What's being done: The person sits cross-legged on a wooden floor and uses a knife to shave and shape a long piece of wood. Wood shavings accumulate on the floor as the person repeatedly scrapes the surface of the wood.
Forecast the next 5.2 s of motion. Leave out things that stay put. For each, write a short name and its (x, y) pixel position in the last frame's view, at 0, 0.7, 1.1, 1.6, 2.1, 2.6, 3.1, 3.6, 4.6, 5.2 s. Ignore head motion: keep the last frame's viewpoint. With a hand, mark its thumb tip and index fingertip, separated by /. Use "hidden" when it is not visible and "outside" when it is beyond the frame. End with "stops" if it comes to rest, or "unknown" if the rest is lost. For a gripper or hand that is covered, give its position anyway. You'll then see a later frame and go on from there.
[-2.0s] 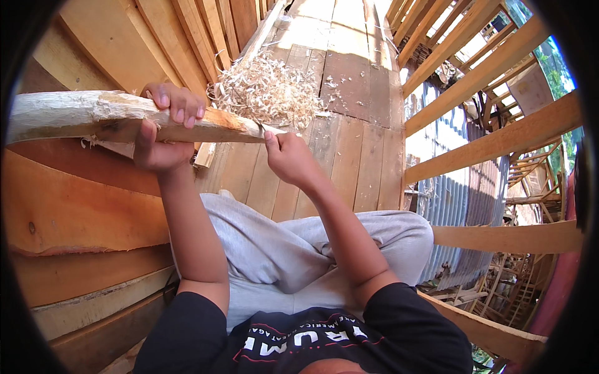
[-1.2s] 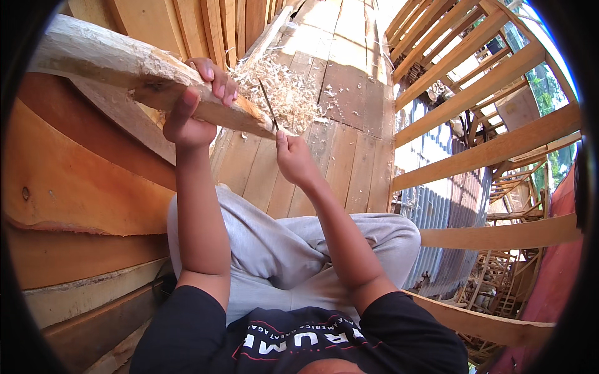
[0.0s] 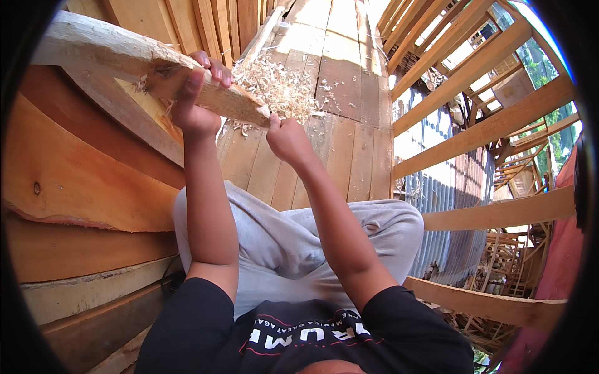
long tapered piece of wood: (174, 77) (180, 76) (181, 72) (181, 75) (176, 64) (174, 74) (171, 75) (180, 76) (185, 77) (172, 85)
knife with dark handle: (270, 114) (291, 122) (291, 122) (299, 130) (271, 107) (279, 122) (258, 103) (267, 110) (297, 128) (269, 120)
left hand: (192, 77)/(206, 63) (194, 80)/(210, 65) (199, 75)/(213, 62) (196, 77)/(210, 61) (198, 60)/(205, 52) (195, 79)/(206, 64) (196, 74)/(202, 61) (207, 77)/(216, 67) (209, 90)/(226, 74) (192, 94)/(208, 77)
right hand: (273, 112)/(278, 134) (292, 126)/(292, 144) (290, 128)/(290, 144) (300, 134)/(297, 146) (275, 109)/(276, 129) (284, 125)/(286, 146) (268, 109)/(273, 123) (274, 114)/(279, 139) (300, 131)/(303, 152) (274, 125)/(280, 145)

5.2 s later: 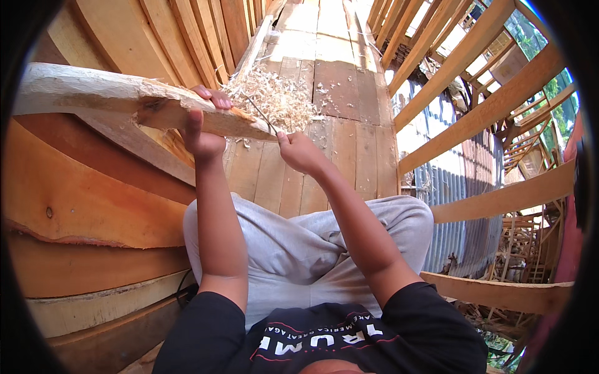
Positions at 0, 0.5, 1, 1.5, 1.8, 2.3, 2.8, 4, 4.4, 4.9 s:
long tapered piece of wood: (173, 107) (184, 104) (180, 114) (181, 111) (181, 111) (187, 106) (182, 110) (171, 124) (174, 122) (178, 120)
knife with dark handle: (275, 131) (306, 140) (305, 144) (282, 139) (281, 141) (310, 145) (287, 136) (307, 150) (315, 155) (316, 154)
left hand: (192, 114)/(208, 95) (203, 112)/(217, 96) (189, 126)/(204, 103) (188, 119)/(200, 99) (186, 121)/(198, 101) (192, 116)/(206, 95) (187, 122)/(200, 100) (181, 151)/(209, 117) (181, 142)/(210, 114) (194, 143)/(225, 110)
right hand: (281, 135)/(288, 154) (308, 143)/(313, 157) (306, 145)/(311, 156) (290, 139)/(293, 153) (286, 144)/(290, 161) (310, 143)/(312, 158) (293, 139)/(298, 156) (307, 157)/(314, 159) (320, 156)/(325, 163) (322, 147)/(324, 155)

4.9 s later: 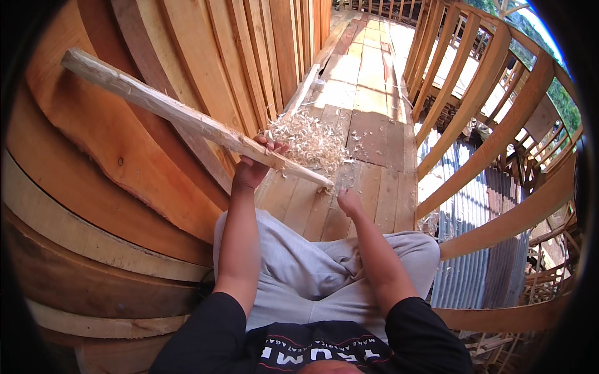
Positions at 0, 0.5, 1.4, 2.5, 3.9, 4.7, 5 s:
long tapered piece of wood: (229, 139) (278, 92) (384, 88) (363, 85) (274, 80) (237, 113) (215, 119)
knife with dark handle: (336, 193) (347, 139) (382, 134) (368, 145) (412, 134) (365, 168) (358, 180)
left hand: (238, 158)/(264, 139) (308, 130)/(297, 102) (396, 120)/(376, 106) (379, 116)/(359, 103) (277, 83)/(281, 82) (228, 122)/(251, 107) (187, 133)/(225, 107)
right hand: (342, 187)/(344, 195) (351, 146)/(342, 146) (386, 134)/(380, 153) (368, 138)/(370, 154) (412, 132)/(405, 150) (361, 174)/(372, 180) (363, 183)/(360, 182)

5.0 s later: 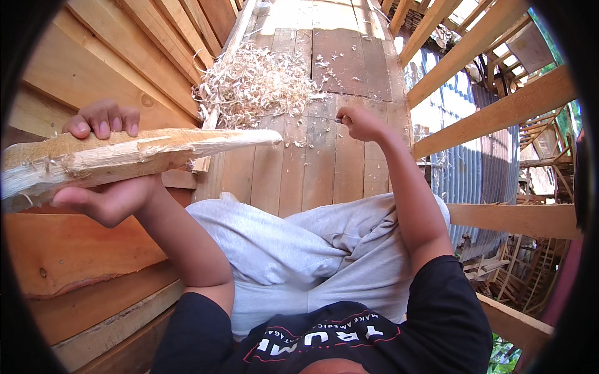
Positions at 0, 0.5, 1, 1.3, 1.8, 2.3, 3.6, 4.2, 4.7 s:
long tapered piece of wood: (75, 164) (70, 171) (69, 174) (69, 173) (64, 181) (65, 180) (60, 188) stops
knife with dark handle: (335, 120) (331, 113) (325, 121) (331, 116) (341, 136) (363, 108) (342, 145) (350, 141) (333, 142)
left hand: (54, 224)/(83, 130) (49, 231)/(69, 142) (47, 229)/(67, 143) (45, 232)/(66, 141) (37, 225)/(59, 144) (39, 223)/(61, 142) (38, 228)/(45, 153) (40, 228)/(47, 165) (42, 223)/(48, 162)
right hand: (342, 124)/(339, 122) (342, 118)/(341, 113) (334, 127)/(332, 119) (341, 127)/(339, 120) (356, 134)/(351, 127) (373, 113)/(374, 106) (355, 144)/(349, 136) (365, 141)/(360, 133) (345, 144)/(340, 137)

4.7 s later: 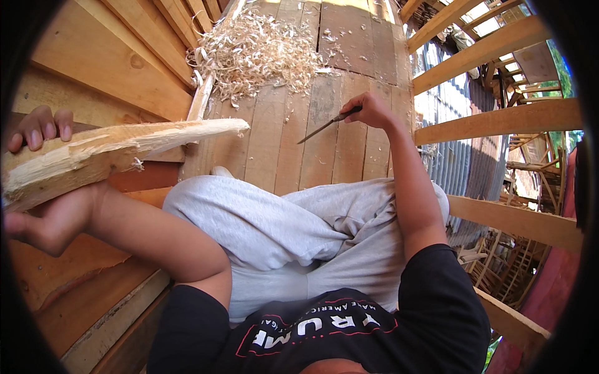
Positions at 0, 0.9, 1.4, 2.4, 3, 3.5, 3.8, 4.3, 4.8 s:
long tapered piece of wood: (33, 173) (32, 168) (43, 132) (84, 70) (76, 89) (75, 88) (84, 81) (125, 46) outside
knife with dark handle: (335, 120) (331, 126) (331, 109) (303, 108) (279, 105) (278, 107) (278, 107) (283, 101) (288, 103)
right hand: (348, 123)/(343, 115) (343, 120)/(339, 111) (346, 111)/(348, 109) (305, 114)/(302, 124) (282, 113)/(286, 129) (281, 112)/(285, 130) (281, 113)/(282, 129) (287, 107)/(286, 122) (291, 111)/(291, 122)

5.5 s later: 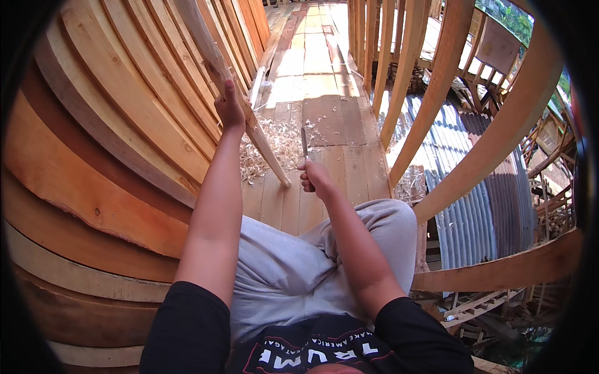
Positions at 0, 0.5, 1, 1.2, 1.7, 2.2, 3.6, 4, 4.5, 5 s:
long tapered piece of wood: (226, 79) (168, 141) (185, 141) (184, 141) (190, 135) (185, 132) (186, 131) (186, 137) (184, 139) (191, 139)
knife with dark handle: (306, 157) (292, 178) (280, 175) (281, 172) (288, 177) (293, 175) (278, 165) (263, 162) (260, 164) (283, 166)
left hand: (225, 84)/(232, 105) (163, 149)/(190, 141) (175, 148)/(201, 137) (174, 151)/(203, 136) (186, 149)/(216, 133) (181, 142)/(206, 136) (201, 130)/(197, 123) (210, 125)/(197, 126) (205, 126)/(195, 129) (213, 128)/(206, 131)
right hand: (305, 162)/(300, 170) (291, 182)/(292, 187) (278, 178)/(281, 182) (281, 175)/(283, 186) (291, 177)/(296, 192) (289, 176)/(294, 190) (282, 164)/(282, 178) (264, 164)/(271, 176) (263, 166)/(270, 179) (283, 166)/(288, 180)

